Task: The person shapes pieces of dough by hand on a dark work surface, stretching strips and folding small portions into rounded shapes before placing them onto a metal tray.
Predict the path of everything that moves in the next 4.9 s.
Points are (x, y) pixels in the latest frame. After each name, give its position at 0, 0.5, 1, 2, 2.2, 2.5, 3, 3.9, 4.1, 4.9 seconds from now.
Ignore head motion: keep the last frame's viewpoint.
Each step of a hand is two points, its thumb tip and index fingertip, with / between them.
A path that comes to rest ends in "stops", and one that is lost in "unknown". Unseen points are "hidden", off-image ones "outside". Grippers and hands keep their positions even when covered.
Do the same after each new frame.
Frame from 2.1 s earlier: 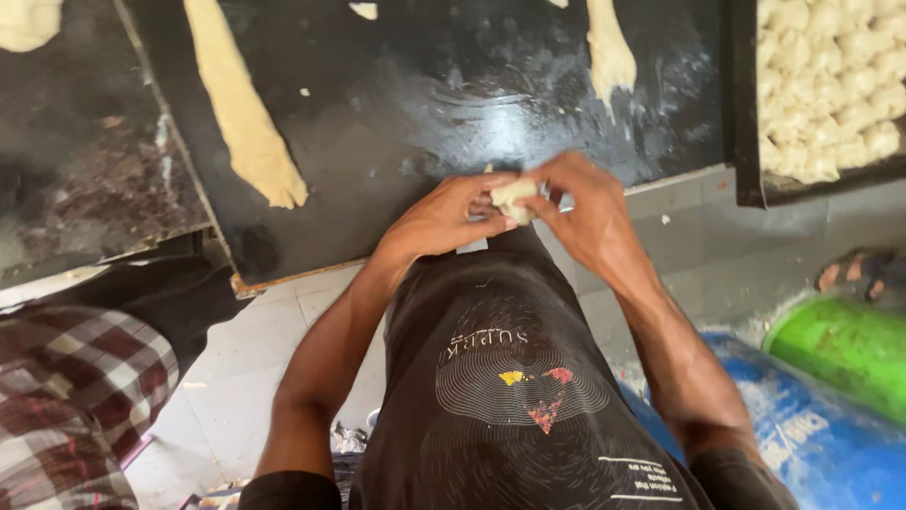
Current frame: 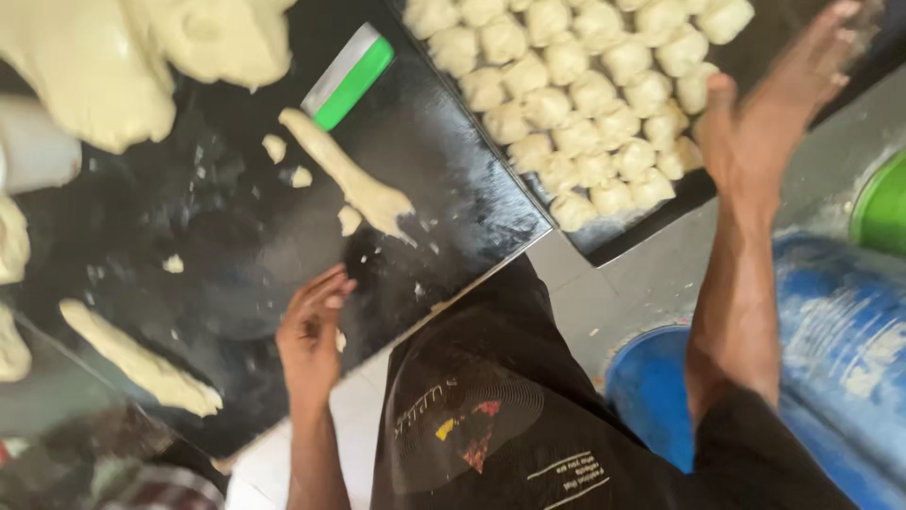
green-handled dough scraper: (348, 76) (348, 76) (348, 76) (326, 74) (321, 73) (311, 301) (282, 316) (366, 234) (400, 222) (246, 293)
long dough strip: (139, 363) (139, 363) (169, 367) (339, 312) (337, 321) (344, 323) (332, 333) hidden hidden hidden
tapered dough piece: hidden hidden hidden hidden hidden hidden (290, 377) (292, 392) (295, 385) (300, 336)
left hand: (336, 295)/(341, 277) (273, 402)/(261, 390) (202, 476)/(168, 478) (315, 344)/(290, 308) (309, 355)/(299, 335) (314, 373)/(301, 359) (296, 382)/(289, 376) (307, 393)/(279, 374) (306, 388)/(291, 378) (302, 337)/(304, 314)
right hand: (708, 79)/(814, 14) (300, 138)/(297, 123) (119, 358)/(102, 350) unknown

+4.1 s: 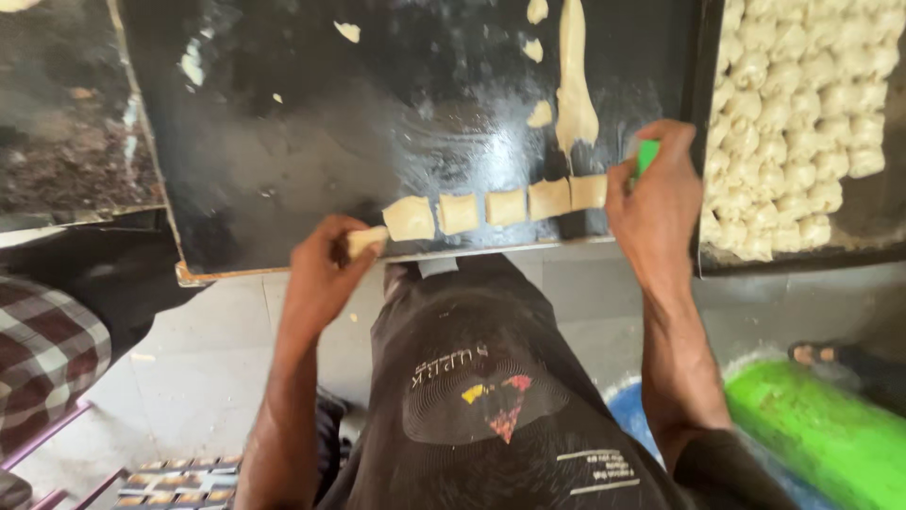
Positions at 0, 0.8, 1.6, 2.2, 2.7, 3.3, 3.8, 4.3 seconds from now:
green-handled dough scraper: (644, 156) (440, 113) stops
tapered dough piece: (365, 241) (409, 198) (364, 194) (410, 168) (490, 199) (594, 215) (860, 257) hidden
left hand: (377, 250)/(364, 232) (418, 200)/(421, 182) (354, 194)/(358, 173) (400, 194)/(402, 146) (476, 208)/(496, 192) (572, 213)/(581, 207) (672, 186)/(688, 163) (467, 200)/(473, 179)
right hand: (626, 166)/(645, 141) (587, 196)/(581, 172) (505, 32)/(498, 15) (423, 174)/(424, 144) (493, 220)/(511, 189) (601, 253)/(612, 223) outside/(854, 250) unknown

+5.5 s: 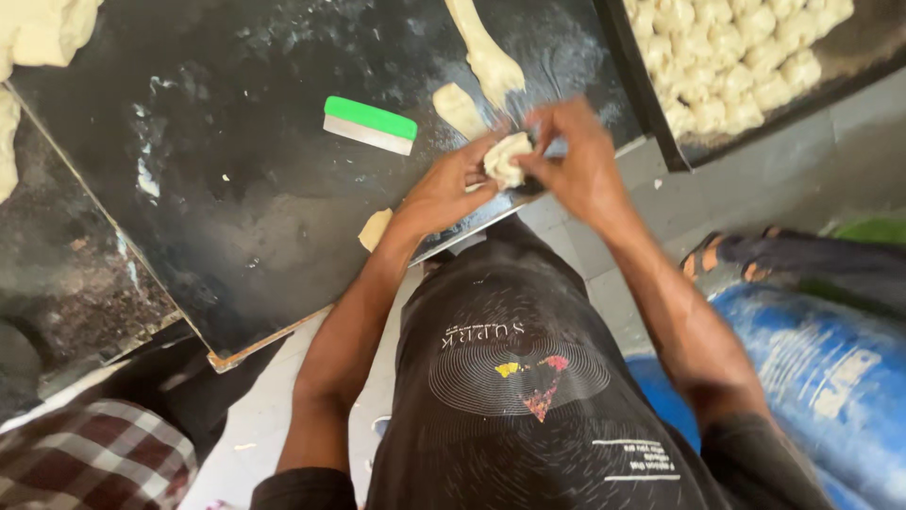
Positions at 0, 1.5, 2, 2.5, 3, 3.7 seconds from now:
square dough piece: (487, 188) (487, 188) (480, 178) (426, 120) (463, 109) (478, 188)
square dough piece: (507, 159) (650, 176) (822, 98) hidden hidden hidden
left hand: (501, 182)/(503, 135) (594, 188)/(615, 175) (469, 198)/(468, 162) (410, 131)/(408, 112) (470, 122)/(463, 101) (476, 218)/(490, 194)
right hand: (522, 164)/(528, 145) (625, 196)/(637, 178) (854, 127)/(860, 117) (529, 169)/(520, 152) (529, 194)/(508, 173) (503, 212)/(506, 166)

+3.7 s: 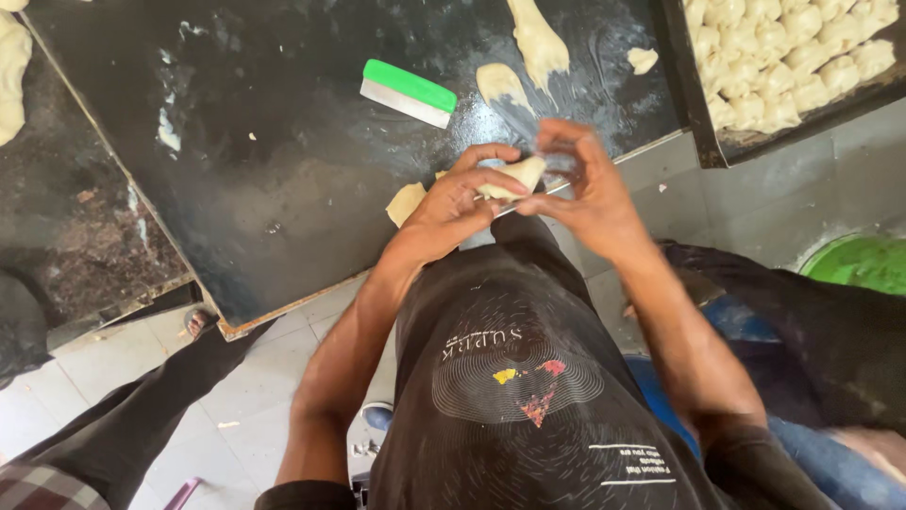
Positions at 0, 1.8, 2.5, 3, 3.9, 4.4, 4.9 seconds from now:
square dough piece: hidden (411, 218) (442, 142) (478, 155) (557, 127) outside hidden
left hand: (505, 209)/(522, 186) (425, 234)/(428, 215) (442, 144)/(437, 127) (470, 164)/(486, 118) (551, 131)/(561, 117) (582, 33)/(608, 11) (354, 203)/(341, 175)
right hand: (531, 205)/(540, 158) outside (526, 89)/(520, 79) (498, 194)/(477, 160) (575, 151)/(581, 114) (809, 1)/outside unknown

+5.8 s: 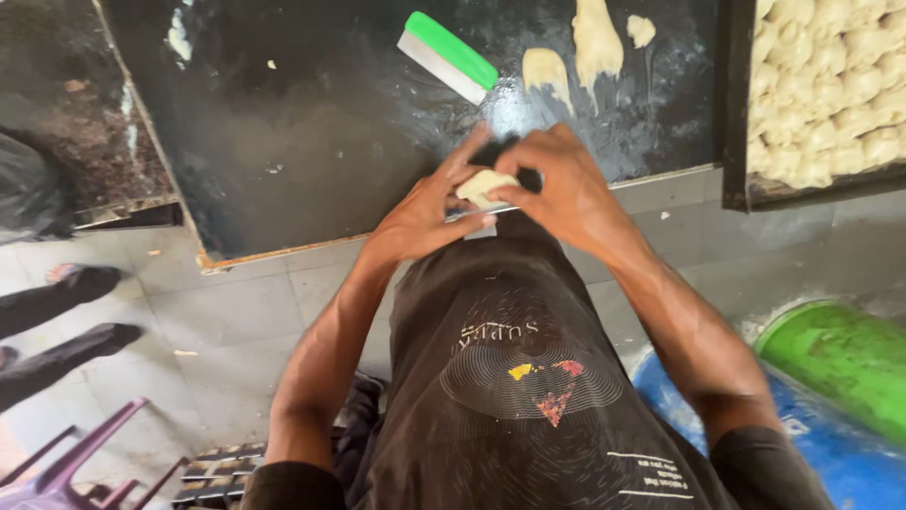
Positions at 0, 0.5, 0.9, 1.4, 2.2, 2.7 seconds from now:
square dough piece: (486, 188) (521, 196) (536, 130) (649, 124) (749, 86) hidden
left hand: (475, 216)/(472, 150) (510, 223)/(521, 198) (528, 152)/(533, 131) (618, 127)/(615, 140) (690, 105)/(734, 81) (607, 101)/(613, 93)
right hand: (496, 193)/(504, 162) (535, 222)/(541, 168) (622, 253)/(593, 223) (645, 172)/(640, 138) (729, 104)/(738, 78) outside

